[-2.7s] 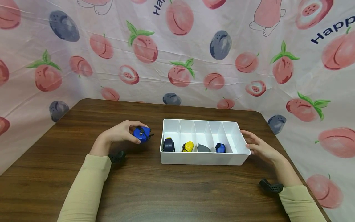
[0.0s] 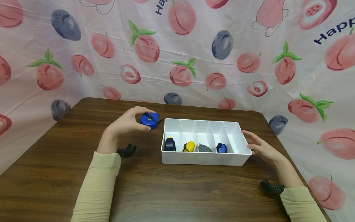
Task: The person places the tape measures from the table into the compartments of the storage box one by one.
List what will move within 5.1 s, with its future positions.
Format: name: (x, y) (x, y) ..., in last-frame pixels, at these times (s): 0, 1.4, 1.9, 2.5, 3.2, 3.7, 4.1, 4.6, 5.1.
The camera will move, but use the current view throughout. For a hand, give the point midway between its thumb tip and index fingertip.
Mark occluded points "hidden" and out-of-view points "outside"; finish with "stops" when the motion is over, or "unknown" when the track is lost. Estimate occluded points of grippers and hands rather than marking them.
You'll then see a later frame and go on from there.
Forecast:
blue tape measure with black strap: (150, 121) (170, 117) (179, 118) (193, 119) (208, 123) (219, 127) (225, 131) (233, 135) (236, 139)
left hand: (148, 121) (166, 118) (175, 118) (189, 119) (205, 124) (215, 128) (221, 131) (229, 135) (232, 140)

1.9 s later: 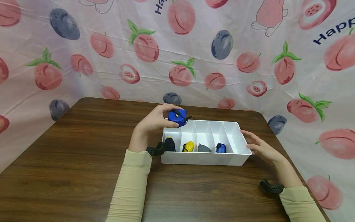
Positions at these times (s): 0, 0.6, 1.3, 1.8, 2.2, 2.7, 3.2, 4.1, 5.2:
blue tape measure with black strap: (178, 118) (192, 119) (208, 123) (218, 127) (224, 131) (232, 135) (236, 139) (236, 144) (237, 148)
left hand: (174, 118) (188, 119) (205, 124) (215, 128) (220, 131) (228, 135) (232, 140) (233, 145) (234, 146)

